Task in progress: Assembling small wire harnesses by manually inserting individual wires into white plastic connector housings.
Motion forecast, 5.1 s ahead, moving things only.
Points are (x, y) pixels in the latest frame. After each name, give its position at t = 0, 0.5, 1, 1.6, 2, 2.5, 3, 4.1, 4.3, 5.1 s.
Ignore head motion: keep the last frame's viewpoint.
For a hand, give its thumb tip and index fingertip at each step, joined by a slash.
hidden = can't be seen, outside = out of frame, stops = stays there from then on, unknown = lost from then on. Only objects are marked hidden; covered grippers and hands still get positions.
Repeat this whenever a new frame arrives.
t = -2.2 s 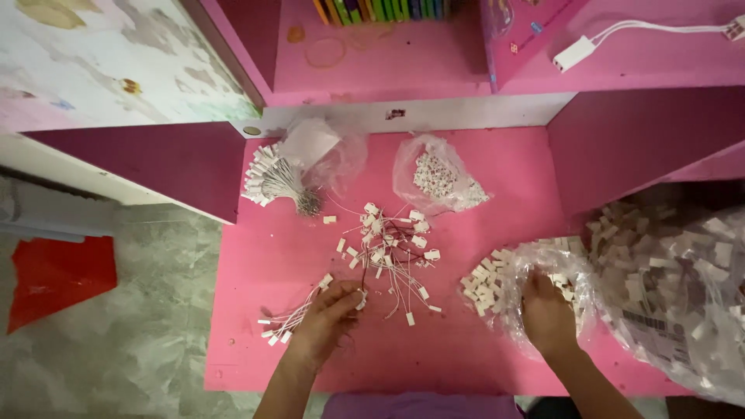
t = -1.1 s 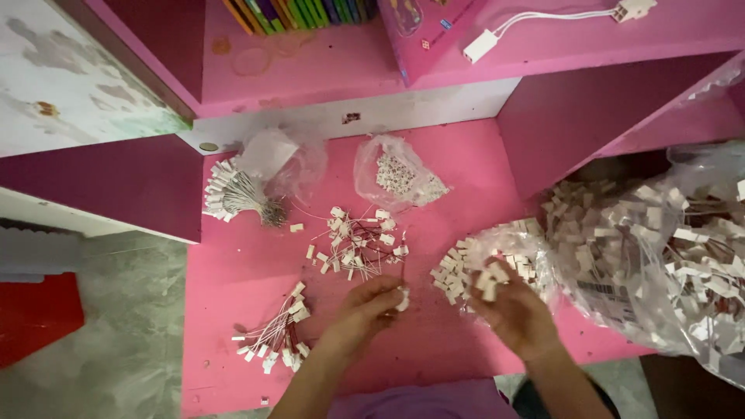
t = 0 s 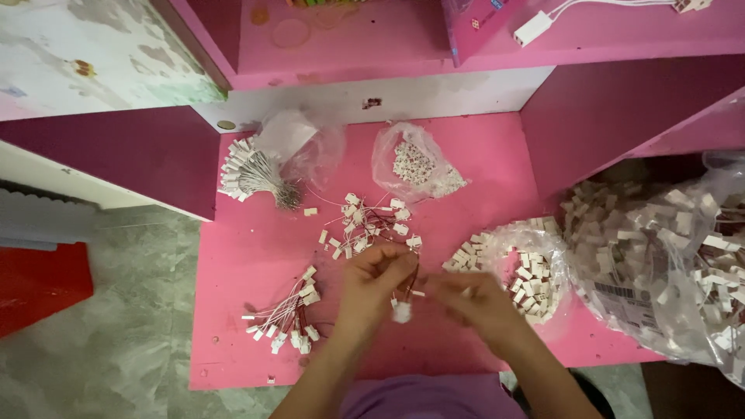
red wire lead with white plug: (404, 303) (397, 330) (392, 338) (373, 349) (367, 350) (375, 354) (374, 355) (390, 328) (401, 310) (405, 353)
handful of white connector housings: (468, 292) (472, 274) (468, 280) (437, 299) (435, 295) (431, 287) (439, 286) (447, 285) (467, 299) (435, 321)
left hand: (407, 258)/(412, 256) (419, 281)/(424, 289) (415, 292)/(420, 297) (395, 303)/(398, 307) (392, 304)/(389, 313) (403, 305)/(406, 312) (403, 302)/(405, 312) (414, 286)/(415, 296) (397, 286)/(393, 287) (400, 290)/(401, 296)
right hand: (432, 289)/(420, 290) (439, 267)/(440, 277) (437, 272)/(427, 275) (440, 289)/(431, 281) (432, 284)/(416, 275) (440, 290)/(426, 265) (430, 291)/(420, 273) (439, 281)/(431, 270) (459, 287)/(455, 280) (412, 304)/(414, 316)

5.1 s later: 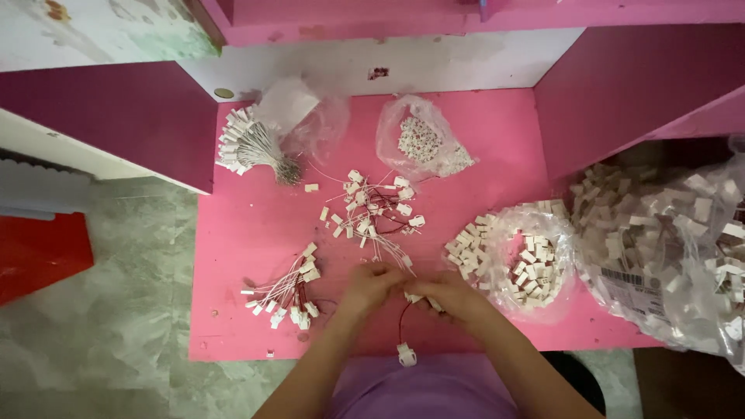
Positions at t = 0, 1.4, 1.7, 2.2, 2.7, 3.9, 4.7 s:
red wire lead with white plug: (403, 335) (383, 268) (391, 271) (393, 268) (395, 264) (390, 314) (401, 300)
handful of white connector housings: (434, 304) (424, 281) (425, 280) (426, 280) (428, 279) hidden hidden
white wire lead with white plug: (397, 251) (429, 222) (432, 219) (437, 218) (440, 216) (401, 237) (390, 254)
left hand: (399, 272)/(400, 279) (379, 256)/(387, 241) (389, 275)/(398, 252) (386, 265)/(391, 252) (398, 268)/(396, 252) (397, 254)/(404, 248) (406, 263)/(415, 267)
right hand: (411, 287)/(413, 299) (409, 255)/(409, 260) (407, 256)/(407, 264) (412, 252)/(413, 261) (417, 246)/(414, 256) (396, 282)/(398, 279) (429, 249)/(418, 249)

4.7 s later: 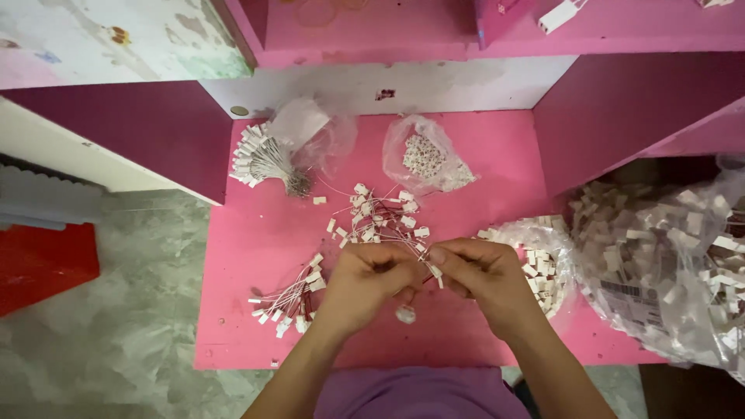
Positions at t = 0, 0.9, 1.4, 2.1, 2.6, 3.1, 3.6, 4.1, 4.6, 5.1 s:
red wire lead with white plug: (410, 305) (409, 299) (410, 297) (410, 300) (411, 302) (431, 309) (413, 295) (421, 281) (407, 320) (311, 320)
white wire lead with white plug: (402, 258) (421, 276) (421, 279) (404, 290) (395, 296) (412, 302) (406, 268) (413, 269) (415, 277) (299, 295)
left hand: (415, 269)/(424, 273) (413, 288)/(413, 297) (414, 288)/(410, 300) (417, 279)/(421, 286) (400, 262)/(401, 269) (392, 258)/(391, 258) (429, 264)/(434, 256) (425, 274)/(430, 258) (424, 283)/(427, 266) (313, 291)/(310, 284)
right hand: (436, 256)/(426, 256) (452, 252)/(437, 257) (437, 263)/(429, 263) (433, 263)/(425, 260) (446, 272)/(440, 276) (450, 278)/(446, 286) (444, 263)/(436, 268) (448, 254)/(450, 260) (436, 259)/(442, 270) (417, 286)/(416, 287)

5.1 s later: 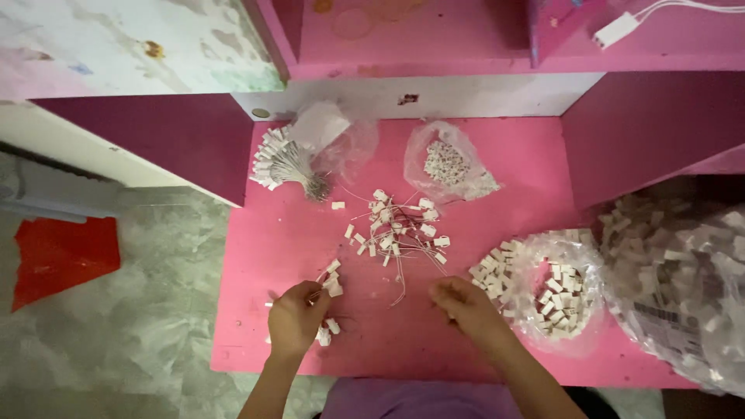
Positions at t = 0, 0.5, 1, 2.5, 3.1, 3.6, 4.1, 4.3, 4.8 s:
handful of white connector housings: hidden hidden hidden (503, 291) (491, 299) (485, 319) hidden hidden hidden
tangled pile of wire leads: (399, 227) (407, 222) (428, 224) (427, 241) stops
red wire lead with white plug: hidden hidden hidden (465, 264) (460, 269) (459, 287) (445, 301) (437, 335) (431, 339)
left hand: (326, 295)/(323, 288) (407, 218)/(406, 216) (430, 240)/(433, 221) (454, 276)/(452, 264) (455, 275)/(459, 270) (445, 262)/(458, 264) (442, 252)/(449, 254) (457, 278)/(464, 283) (465, 291)/(461, 297)
right hand: (431, 294)/(430, 295) (437, 291)/(435, 296) (451, 249)/(442, 252) (509, 277)/(499, 279) (464, 298)/(461, 287) (472, 299)/(459, 293) (453, 308)/(443, 314) (480, 273)/(464, 272) (478, 272)/(476, 283)

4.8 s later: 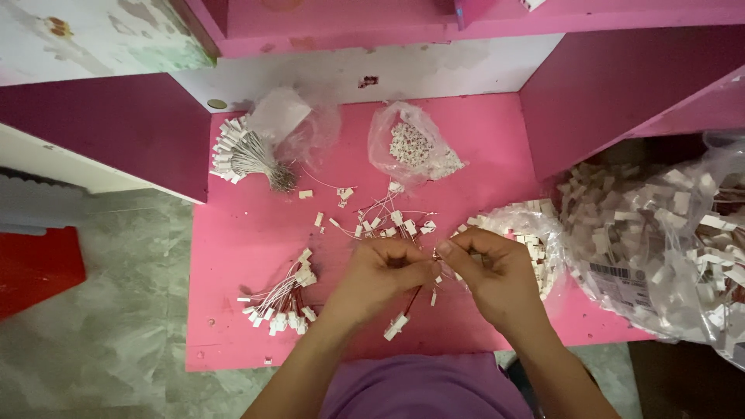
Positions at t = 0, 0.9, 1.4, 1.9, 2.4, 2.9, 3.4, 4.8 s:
red wire lead with white plug: (403, 318) (371, 320) (368, 317) (374, 314) (405, 276) (394, 297) (387, 298) (409, 268)
left hand: (433, 268)/(430, 274) (416, 284)/(417, 291) (421, 290)/(421, 297) (419, 281)/(420, 290) (416, 280)/(415, 287) (329, 235)/(332, 232) (342, 233)/(342, 227) (405, 271)/(407, 255)
right hand: (445, 248)/(445, 260) (464, 263)/(442, 259) (464, 256)/(444, 269) (444, 259)/(432, 270) (436, 263)/(423, 269) (432, 270)/(427, 284) (412, 269)/(406, 272) (433, 249)/(428, 258)

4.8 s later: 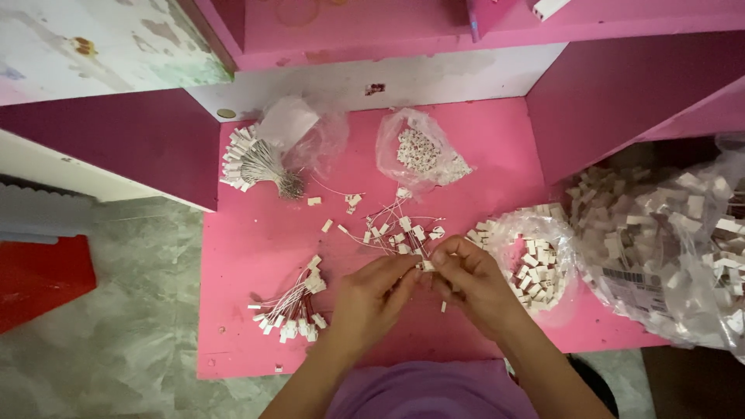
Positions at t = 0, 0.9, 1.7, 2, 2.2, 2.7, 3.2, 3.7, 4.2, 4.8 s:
red wire lead with white plug: (417, 274) (414, 283) (381, 305) (364, 314) (374, 305) (370, 321) (373, 351) (408, 303) (401, 320) (406, 284)
white wire lead with white plug: hidden hidden (352, 254) (380, 229) (394, 233) (402, 227) (377, 266) (376, 312) (364, 320) (411, 276)
left hand: (413, 276)/(415, 260) (414, 282)/(419, 265) (356, 250)/(351, 247) (371, 239)/(378, 239) (381, 243)/(391, 242) (391, 246)/(400, 241) (370, 225)/(380, 219) (411, 268)/(421, 275) (412, 283)/(418, 291) (397, 280)/(402, 288)
right hand: (440, 254)/(435, 263) (433, 265)/(435, 275) (402, 280)/(399, 268) (390, 276)/(382, 266) (391, 273)/(383, 274) (413, 266)/(408, 278) (392, 314)/(387, 309) (438, 251)/(426, 251) (429, 264)/(421, 263) (448, 252)/(433, 257)

